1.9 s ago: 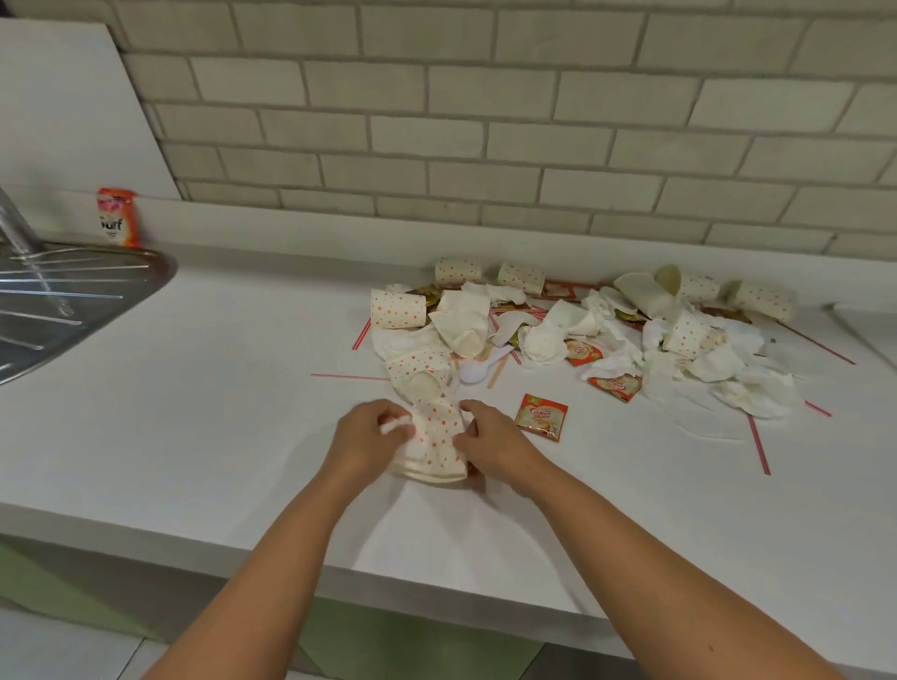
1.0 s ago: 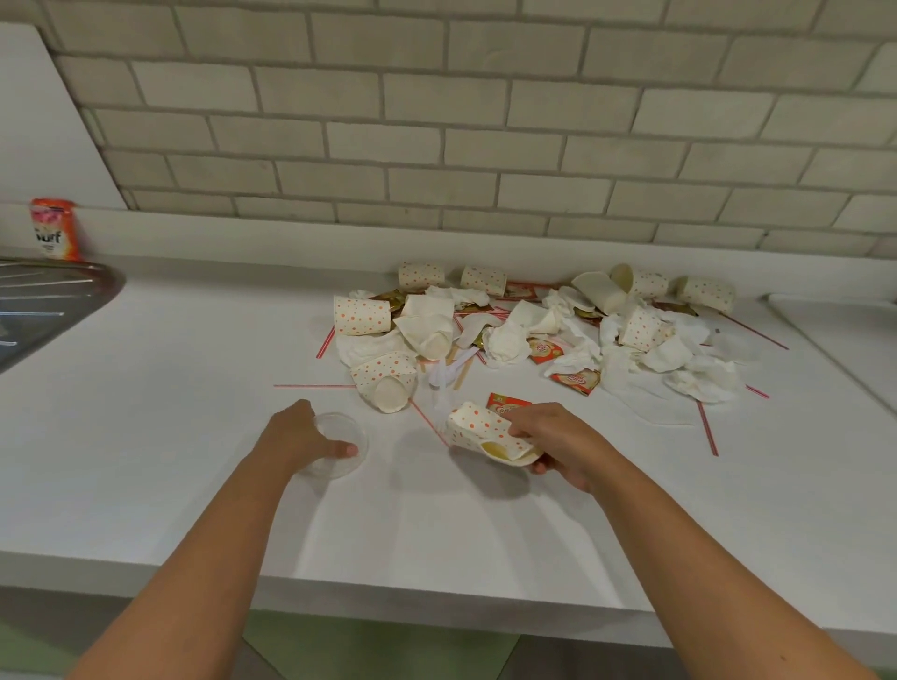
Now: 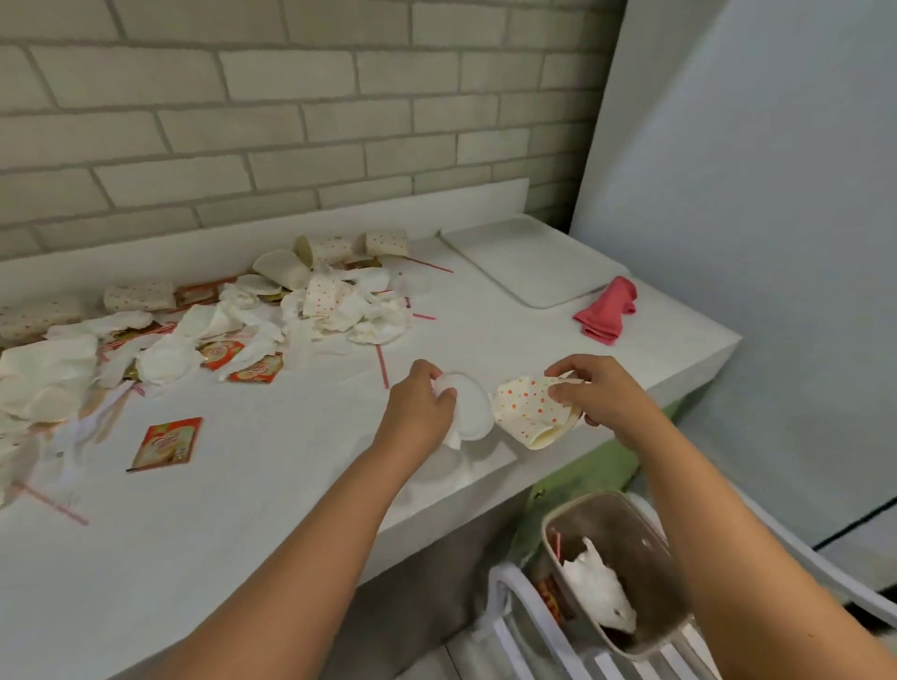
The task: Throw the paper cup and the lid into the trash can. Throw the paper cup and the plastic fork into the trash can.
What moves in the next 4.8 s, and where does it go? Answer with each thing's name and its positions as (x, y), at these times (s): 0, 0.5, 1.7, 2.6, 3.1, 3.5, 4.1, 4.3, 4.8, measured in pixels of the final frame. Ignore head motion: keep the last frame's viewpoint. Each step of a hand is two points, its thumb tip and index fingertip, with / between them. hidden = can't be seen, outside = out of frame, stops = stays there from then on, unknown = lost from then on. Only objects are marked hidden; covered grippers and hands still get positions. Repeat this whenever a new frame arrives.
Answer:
crushed polka-dot paper cup: (535, 411) (679, 540) (608, 604) stops
clear plastic lid: (464, 407) (624, 513) (601, 532) hidden hidden hidden hidden hidden hidden
orange sachet: (167, 443) (167, 443) (167, 443) (167, 443) (167, 443) (167, 443) (127, 433) (92, 416) (109, 442)
left hand: (449, 382)/(439, 368) (608, 485)/(616, 486) (609, 475)/(607, 497) (502, 383)/(512, 380) (187, 413)/(198, 407) outside outside outside outside
right hand: (554, 389)/(543, 378) (701, 524)/(694, 514) (603, 518)/(588, 504) (501, 428)/(506, 451) (240, 429)/(242, 434) (147, 438)/(157, 399) (131, 402)/(117, 420) (78, 389)/(79, 409) (75, 437)/(89, 426)

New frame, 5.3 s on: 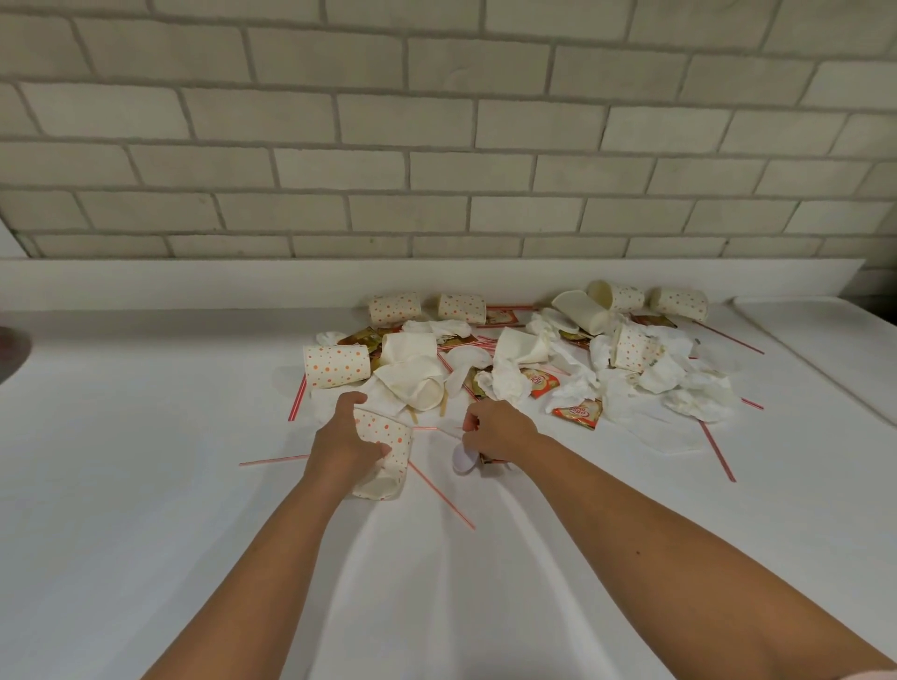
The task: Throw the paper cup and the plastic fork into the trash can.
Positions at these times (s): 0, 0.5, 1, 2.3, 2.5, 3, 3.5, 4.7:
crushed polka-dot paper cup: (380, 453) (398, 445) (465, 430) outside outside outside stops
orange sachet: (491, 460) (520, 470) (623, 462) outside outside outside outside hidden
white plastic fork and spoon: (465, 453) (489, 473) (580, 460) outside outside outside hidden hidden
left hand: (386, 445)/(363, 396) (407, 439)/(385, 389) (475, 411)/(455, 383) outside outside outside outside (651, 490)/(645, 459)
right hand: (467, 438)/(465, 433) (490, 464)/(480, 451) (568, 451)/(555, 450) outside outside outside outside (706, 519)/(680, 496)

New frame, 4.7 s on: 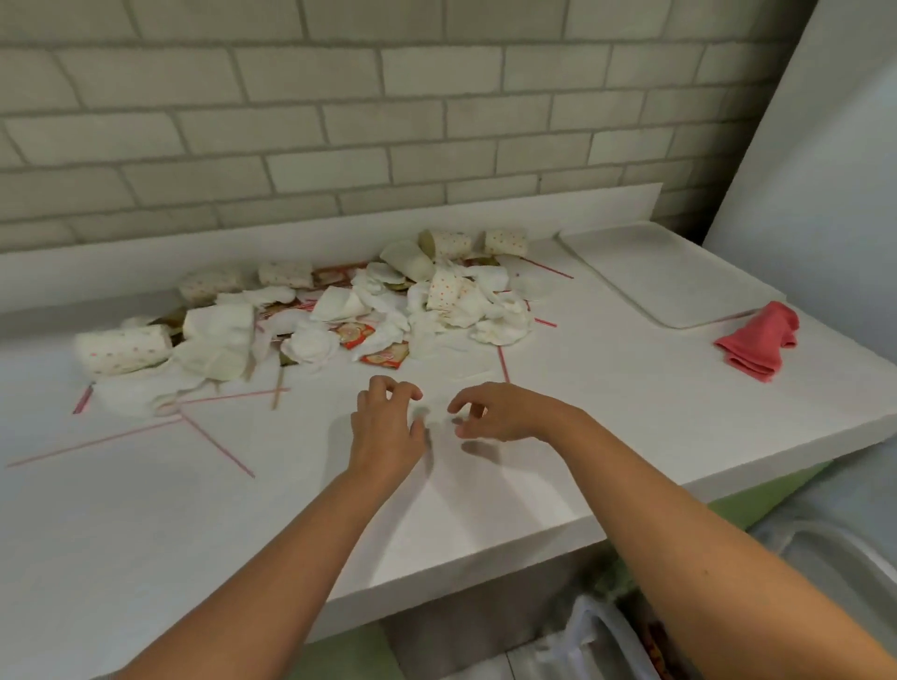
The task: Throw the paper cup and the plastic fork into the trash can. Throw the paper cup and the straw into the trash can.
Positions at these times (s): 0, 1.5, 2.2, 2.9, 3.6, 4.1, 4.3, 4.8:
thin red-striped straw: (95, 442) (184, 421) (215, 331) (287, 303) (685, 404) (781, 529) (786, 557) (773, 548)
thin red-striped straw: (217, 444) (179, 409) (241, 352) (353, 343) (776, 393) (813, 660) (822, 672) outside
crumpled white paper cup: (212, 359) (212, 359) (229, 354) (288, 306) (687, 428) (790, 550) (800, 580) (758, 630)
left hand: (417, 412)/(416, 386) (151, 430)/(152, 436) (222, 357)/(206, 344) (287, 325)/(278, 325) (709, 427)/(694, 412) (840, 568)/(827, 534) (861, 604)/(852, 566) (819, 569)/(822, 604)
right hand: (451, 427)/(445, 412) (247, 416)/(252, 416) (285, 374)/(290, 367) (391, 369)/(392, 384) (766, 434)/(744, 438) (828, 622)/(831, 617) (852, 548)/(804, 568) (804, 597)/(808, 586)

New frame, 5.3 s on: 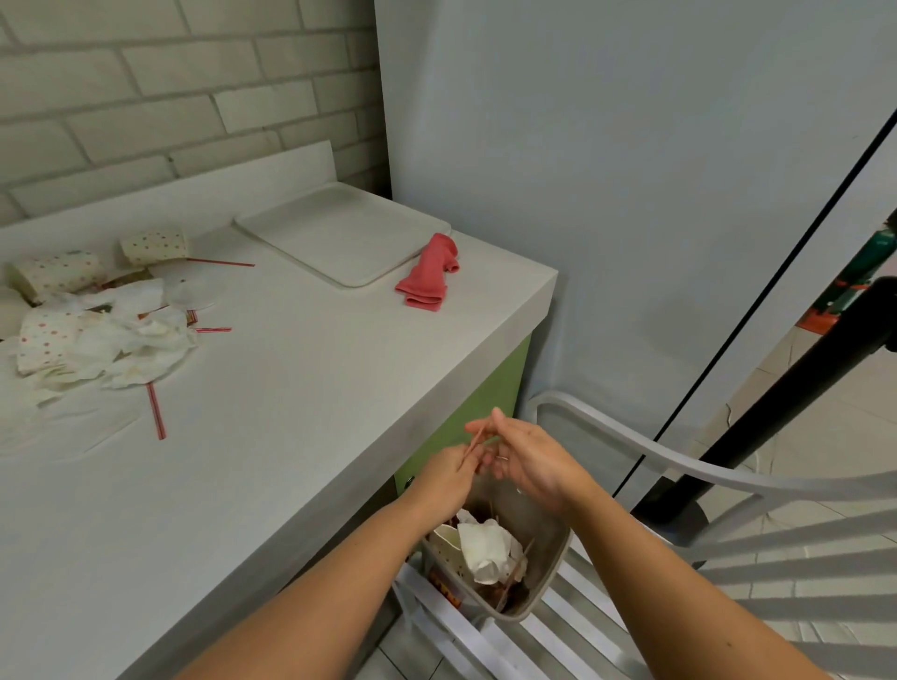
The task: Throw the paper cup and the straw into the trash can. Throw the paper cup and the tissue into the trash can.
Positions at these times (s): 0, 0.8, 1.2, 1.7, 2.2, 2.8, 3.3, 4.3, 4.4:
thin red-striped straw: (474, 443) (472, 548) (472, 548) hidden hidden hidden hidden hidden hidden
left hand: (482, 441)/(492, 471) (445, 411)/(443, 381) (262, 390)/(274, 373) outside outside outside outside outside outside
right hand: (486, 415)/(463, 435) (448, 431)/(448, 434) (268, 395)/(281, 406) outside outside outside outside outside outside

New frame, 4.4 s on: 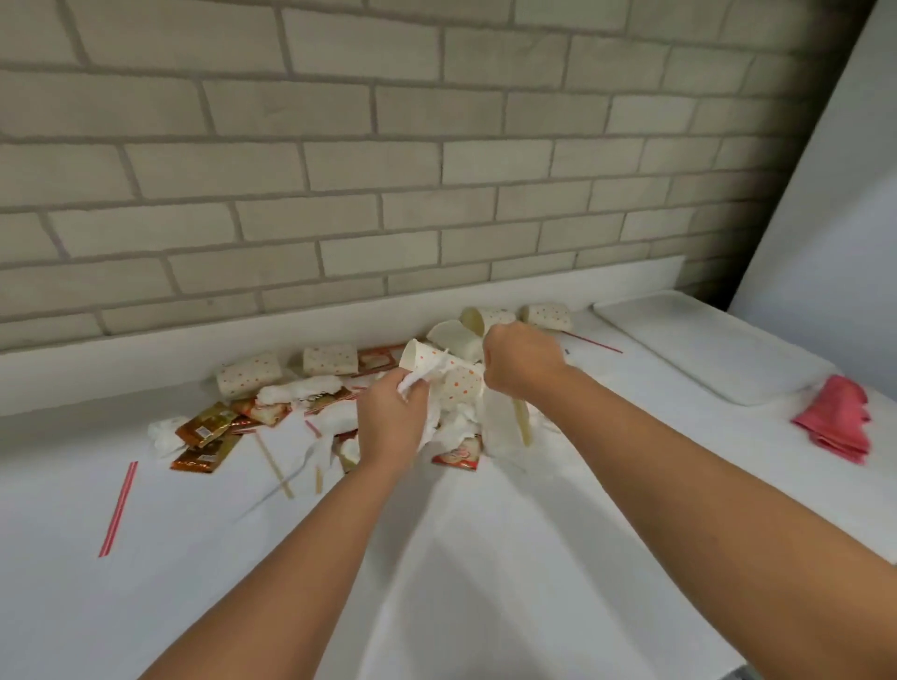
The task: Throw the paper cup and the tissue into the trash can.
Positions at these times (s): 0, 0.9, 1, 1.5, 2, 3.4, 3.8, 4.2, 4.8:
polka-dot paper cup: (444, 373) outside outside outside outside outside outside hidden hidden
white tissue: (423, 393) outside outside outside outside outside outside hidden hidden
flattened white paper cup: (484, 365) outside outside outside hidden hidden hidden hidden hidden
left hand: (421, 374)/(427, 392) outside outside outside outside outside (877, 511)/(884, 512) (586, 463)/(585, 451) (307, 469)/(312, 457)
right hand: (496, 362)/(491, 354) outside outside outside outside outside (858, 593)/(860, 609) (624, 512)/(619, 519) (380, 497)/(377, 505)

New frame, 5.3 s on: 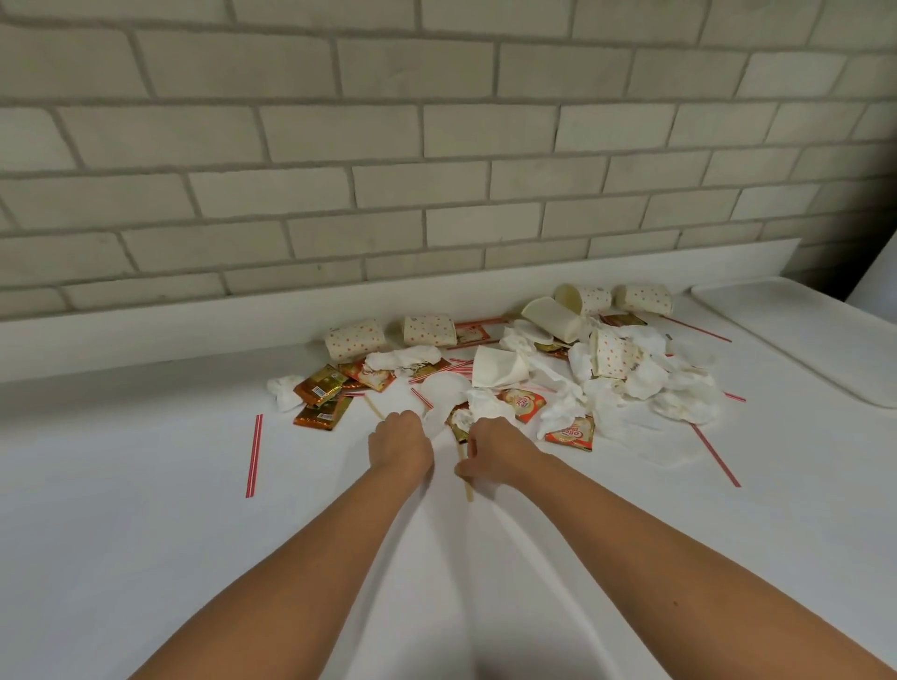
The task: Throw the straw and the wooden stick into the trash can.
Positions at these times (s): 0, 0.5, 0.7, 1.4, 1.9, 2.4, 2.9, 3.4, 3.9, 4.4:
red straw: (254, 456) (254, 456) (254, 456) (263, 446) (270, 440) (273, 445) (265, 439) (286, 437) (390, 427) (708, 430)
wooden sticks: (373, 407) (373, 407) (363, 423) (274, 412) (266, 421) (285, 428) (278, 425) (295, 422) (378, 401) (663, 411)
wooden stick and red straw: (465, 474) (450, 456) (447, 457) (347, 427) (347, 444) (371, 439) (368, 456) (370, 473) (460, 452) (740, 435)
left hand: (416, 431)/(408, 426) (394, 453)/(395, 446) (380, 455)/(381, 438) (250, 443)/(255, 454) (247, 464)/(242, 461) (256, 468)/(257, 475) (259, 465)/(256, 483) (282, 471)/(276, 483) (385, 447)/(382, 443) (682, 456)/(696, 462)
right hand: (456, 469)/(475, 462) (470, 486)/(474, 477) (466, 489)/(471, 484) (375, 454)/(375, 448) (382, 464)/(382, 451) (412, 446)/(407, 438) (408, 481)/(403, 457) (421, 493)/(406, 464) (497, 490)/(482, 455) (757, 473)/(749, 483)

